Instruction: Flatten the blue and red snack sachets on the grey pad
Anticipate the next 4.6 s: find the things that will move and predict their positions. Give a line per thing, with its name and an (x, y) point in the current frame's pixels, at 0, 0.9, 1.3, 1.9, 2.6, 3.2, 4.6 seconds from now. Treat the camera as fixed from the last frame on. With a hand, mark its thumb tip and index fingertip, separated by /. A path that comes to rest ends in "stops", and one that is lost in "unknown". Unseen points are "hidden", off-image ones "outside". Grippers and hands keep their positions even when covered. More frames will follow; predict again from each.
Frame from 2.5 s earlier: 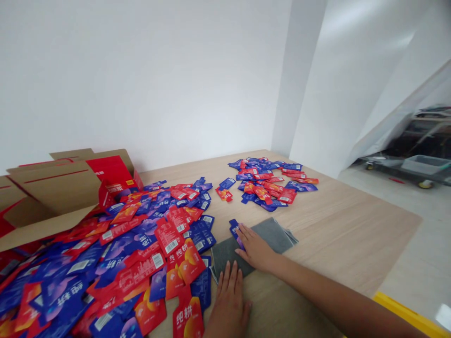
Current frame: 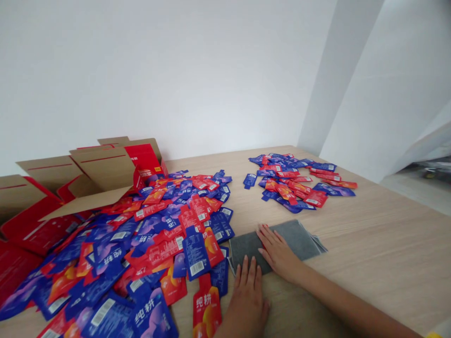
red snack sachet: (268, 244) (276, 246) (270, 250) (270, 249) (262, 255) (277, 250) (260, 239)
right hand: (261, 247)/(256, 231) (274, 240)/(273, 220) (266, 239)/(261, 219) (264, 239)/(258, 226) (257, 244)/(250, 231) (273, 242)/(268, 226) (258, 251)/(256, 225)

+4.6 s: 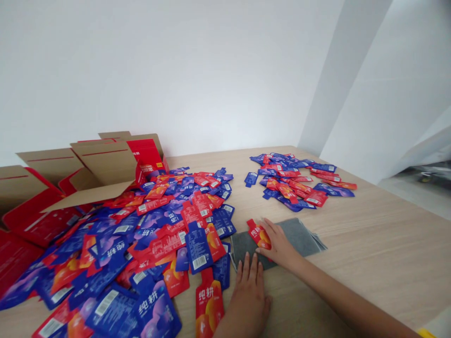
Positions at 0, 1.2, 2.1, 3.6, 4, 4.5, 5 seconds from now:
red snack sachet: (260, 237) (191, 215) stops
red snack sachet: (287, 192) (291, 194) (274, 271) (263, 245) (265, 243) (270, 242) (265, 248)
right hand: (258, 248)/(256, 222) (289, 196)/(287, 195) (257, 243)/(254, 229) (264, 228)/(259, 213) (257, 235)/(251, 223) (261, 237)/(256, 224) (264, 251)/(257, 234)

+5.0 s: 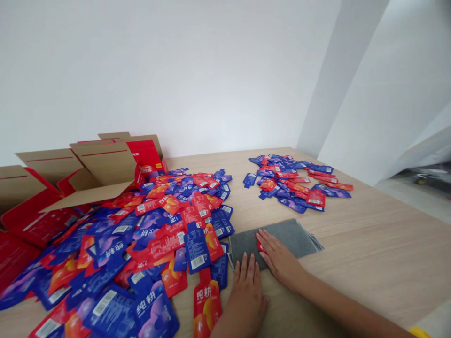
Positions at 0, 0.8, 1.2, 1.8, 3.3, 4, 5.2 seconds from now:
red snack sachet: (263, 248) (260, 233) (278, 240) (259, 234) (153, 214) stops
red snack sachet: (316, 198) (316, 198) (316, 198) (316, 198) (315, 195) (309, 199) (255, 236)
right hand: (262, 251)/(255, 234) (254, 231)/(251, 219) (282, 234)/(269, 218) (256, 237)/(253, 222) (303, 196)/(314, 190) (312, 198)/(308, 194) (256, 241)/(251, 226)

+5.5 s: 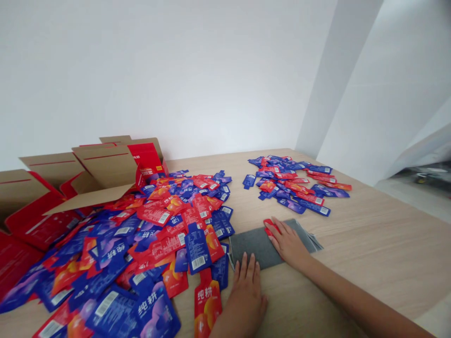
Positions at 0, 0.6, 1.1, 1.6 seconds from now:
red snack sachet: (272, 232) (258, 249) (275, 232) (273, 242)
right hand: (270, 236)/(266, 223) (253, 241)/(247, 228) (270, 234)/(267, 219) (269, 248)/(263, 230)

